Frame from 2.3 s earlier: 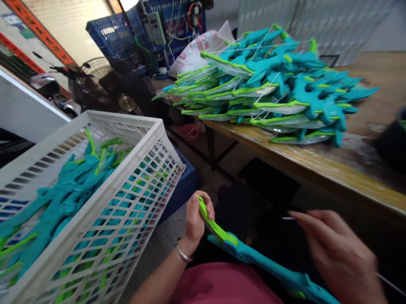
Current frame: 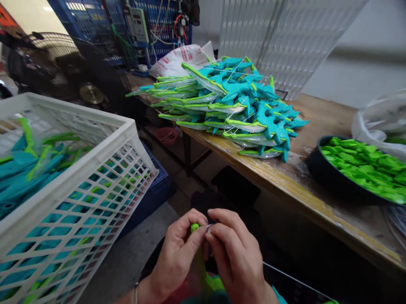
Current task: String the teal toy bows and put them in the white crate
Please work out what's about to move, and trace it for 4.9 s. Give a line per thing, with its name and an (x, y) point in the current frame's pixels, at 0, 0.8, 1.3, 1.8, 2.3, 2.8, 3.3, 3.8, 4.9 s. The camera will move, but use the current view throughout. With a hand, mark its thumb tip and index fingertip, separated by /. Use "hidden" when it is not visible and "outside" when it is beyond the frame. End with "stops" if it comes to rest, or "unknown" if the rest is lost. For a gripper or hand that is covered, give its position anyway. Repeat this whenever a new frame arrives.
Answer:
teal and green toy bow: (232, 296) (231, 295) (227, 297) (219, 293) (218, 298) (227, 298) (227, 303) (223, 302) outside
white bowstring: (279, 272) (281, 271) (281, 274) (275, 277) (278, 272) (281, 274) (281, 272) (281, 274) (291, 284)
left hand: (207, 227)/(208, 235) (208, 218)/(208, 235) (203, 227)/(210, 236) (205, 229)/(205, 238) (205, 226)/(204, 235) (207, 229)/(207, 236) (206, 225)/(204, 235) (204, 224)/(202, 238) (208, 222)/(206, 238)
right hand: (216, 233)/(210, 236) (214, 228)/(212, 239) (212, 223)/(210, 233) (209, 228)/(208, 240) (218, 234)/(210, 237) (215, 227)/(209, 237) (213, 233)/(205, 232) (215, 231)/(212, 237) (225, 245)/(222, 241)

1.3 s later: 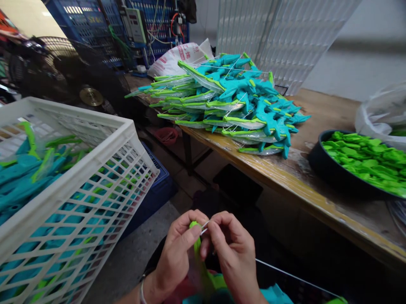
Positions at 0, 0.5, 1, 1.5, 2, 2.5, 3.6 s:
teal and green toy bow: (225, 294) (218, 290) (216, 295) (226, 294) (225, 300) (222, 298) outside
white bowstring: (279, 270) (274, 274) (276, 269) (280, 270) (279, 269) (280, 270) (289, 280)
left hand: (201, 225)/(209, 234) (204, 227)/(204, 236) (203, 224)/(203, 233) (206, 227)/(206, 234) (204, 223)/(203, 233) (202, 222)/(201, 236) (207, 220)/(205, 236)
right hand: (210, 221)/(209, 230) (207, 226)/(207, 238) (217, 232)/(208, 235) (213, 225)/(208, 234) (211, 231)/(203, 230) (214, 229)/(210, 235) (224, 243)/(220, 238)

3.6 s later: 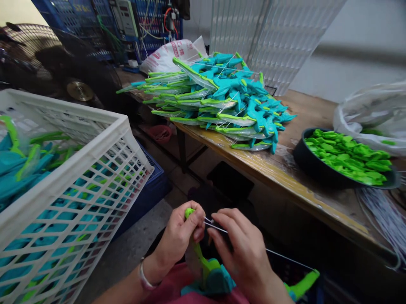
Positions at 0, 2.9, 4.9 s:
teal and green toy bow: (222, 283) (214, 43) (271, 114)
white bowstring: (273, 252) outside hidden
left hand: (202, 208)/(201, 223) outside unknown
right hand: (218, 226)/(215, 222) (223, 91)/(219, 93) (234, 209)/(237, 211)

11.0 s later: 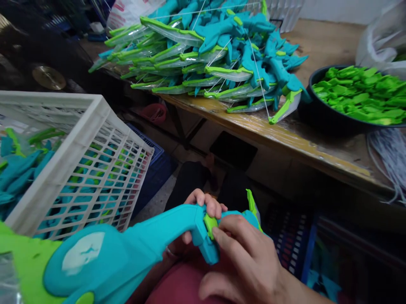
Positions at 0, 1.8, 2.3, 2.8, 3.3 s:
teal and green toy bow: (202, 226) (193, 163) (217, 188) (219, 217) (232, 217)
small green plastic cap: (211, 225) (193, 169) (219, 192) (219, 221) (231, 218)
white bowstring: hidden hidden (376, 156) (367, 152) (360, 167)
left hand: (184, 246)/(200, 209) (200, 157)/(193, 146) (225, 197)/(217, 179) (222, 232)/(219, 209) (234, 221)/(235, 213)
right hand: (202, 288)/(209, 234) (385, 166)/(382, 168) (389, 168)/(388, 171) (381, 160)/(371, 156) (229, 228)/(224, 229)

